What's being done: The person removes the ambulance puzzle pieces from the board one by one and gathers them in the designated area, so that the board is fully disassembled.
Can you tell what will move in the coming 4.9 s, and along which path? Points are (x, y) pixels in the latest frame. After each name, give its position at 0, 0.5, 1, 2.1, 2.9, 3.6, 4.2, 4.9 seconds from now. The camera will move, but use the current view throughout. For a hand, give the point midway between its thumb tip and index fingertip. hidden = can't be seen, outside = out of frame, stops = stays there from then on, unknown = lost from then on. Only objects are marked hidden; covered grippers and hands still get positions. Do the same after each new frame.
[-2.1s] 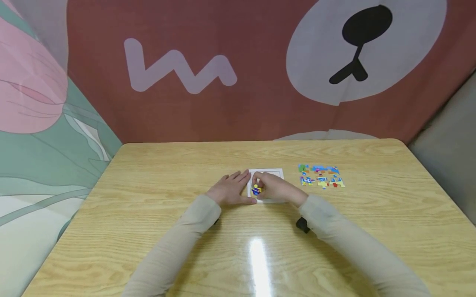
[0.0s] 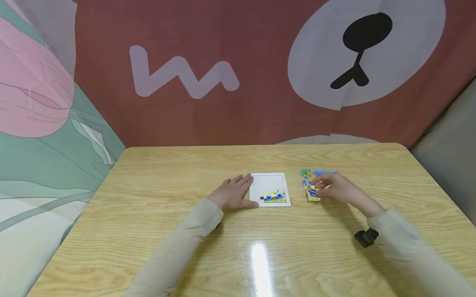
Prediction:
right hand: (315, 191) (314, 193) (315, 194) (300, 188) (279, 194) (271, 197) stops

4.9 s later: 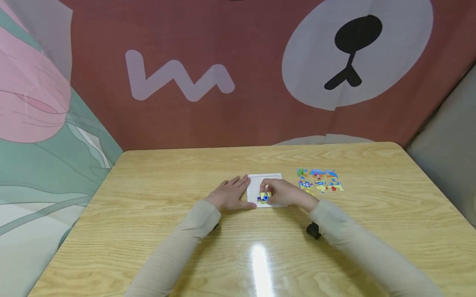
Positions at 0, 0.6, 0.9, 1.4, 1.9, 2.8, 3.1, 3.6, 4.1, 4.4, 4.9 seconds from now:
wheel puzzle piece with blue tab: (266, 198) (265, 192) (274, 188) (296, 181) (313, 181) (326, 194) (327, 197) stops
right hand: (267, 199) (270, 191) (280, 188) (302, 182) (318, 179) (333, 193) (334, 195) (330, 197) (329, 194) (316, 182) (280, 190)

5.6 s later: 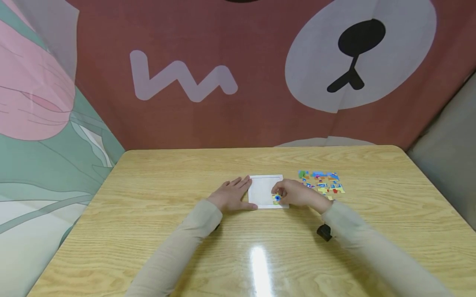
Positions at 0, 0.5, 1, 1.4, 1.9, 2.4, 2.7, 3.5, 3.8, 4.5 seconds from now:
corner puzzle piece with blue wheel: (277, 198) (277, 198) (278, 198) (278, 198) (297, 190) (326, 182) (337, 187) (344, 199) stops
right hand: (278, 200) (278, 201) (279, 195) (280, 195) (302, 187) (329, 177) (340, 180) (348, 194) (347, 195) (345, 198)

